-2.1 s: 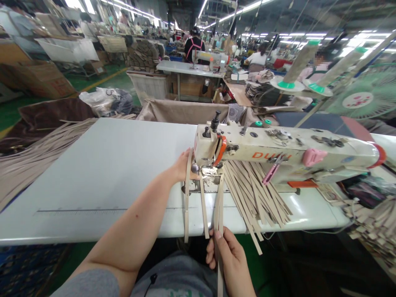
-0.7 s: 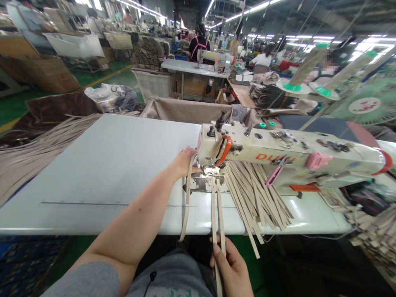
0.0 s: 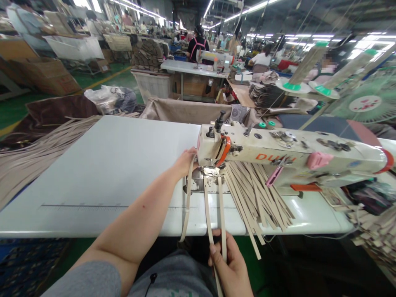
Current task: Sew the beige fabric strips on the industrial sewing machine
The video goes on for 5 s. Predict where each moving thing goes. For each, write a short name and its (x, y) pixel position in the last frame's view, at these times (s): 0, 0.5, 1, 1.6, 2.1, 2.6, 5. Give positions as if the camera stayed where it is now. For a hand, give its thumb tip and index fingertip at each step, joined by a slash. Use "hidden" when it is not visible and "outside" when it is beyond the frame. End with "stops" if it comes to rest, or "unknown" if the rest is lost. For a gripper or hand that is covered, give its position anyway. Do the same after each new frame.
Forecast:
right hand: (213, 239)/(212, 233) (210, 234)/(209, 229) (211, 235)/(210, 229) (211, 224)/(210, 221) (211, 224)/(210, 221) (210, 227)/(210, 222) (239, 215)/(237, 224)

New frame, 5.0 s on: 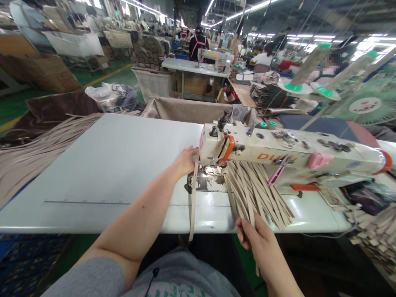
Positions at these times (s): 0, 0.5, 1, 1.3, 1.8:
bunch of beige fabric strips: (244, 210) (225, 229) (222, 234) (220, 235) (217, 235)
right hand: (240, 213)/(238, 222) (214, 252)/(213, 234) (216, 247)/(208, 248) (211, 251)/(206, 258) (210, 246)/(204, 257)

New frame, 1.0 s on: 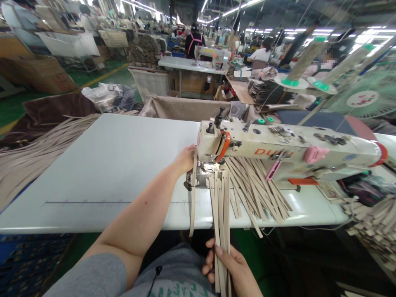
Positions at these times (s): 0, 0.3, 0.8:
right hand: (216, 241)/(208, 243) (211, 246)/(206, 253) (210, 241)/(204, 251)

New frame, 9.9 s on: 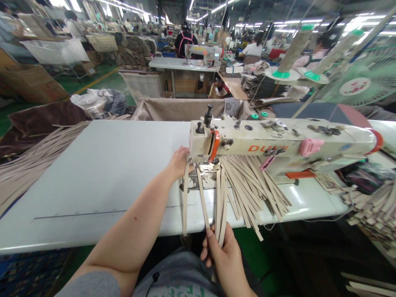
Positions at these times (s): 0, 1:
left hand: (193, 167)/(194, 156) (197, 178)/(196, 158)
right hand: (208, 226)/(210, 231) (243, 211)/(250, 198)

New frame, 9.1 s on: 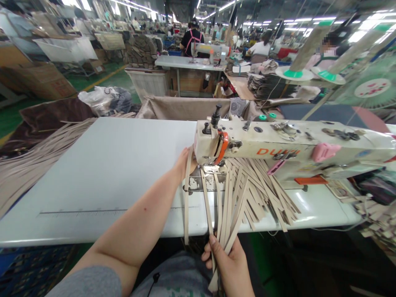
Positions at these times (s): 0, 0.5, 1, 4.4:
left hand: (200, 158)/(203, 150) (199, 159)/(202, 153) (198, 177)/(200, 154) unknown
right hand: (210, 231)/(214, 238) (211, 231)/(214, 237) (215, 237)/(211, 245) (212, 233)/(213, 232)

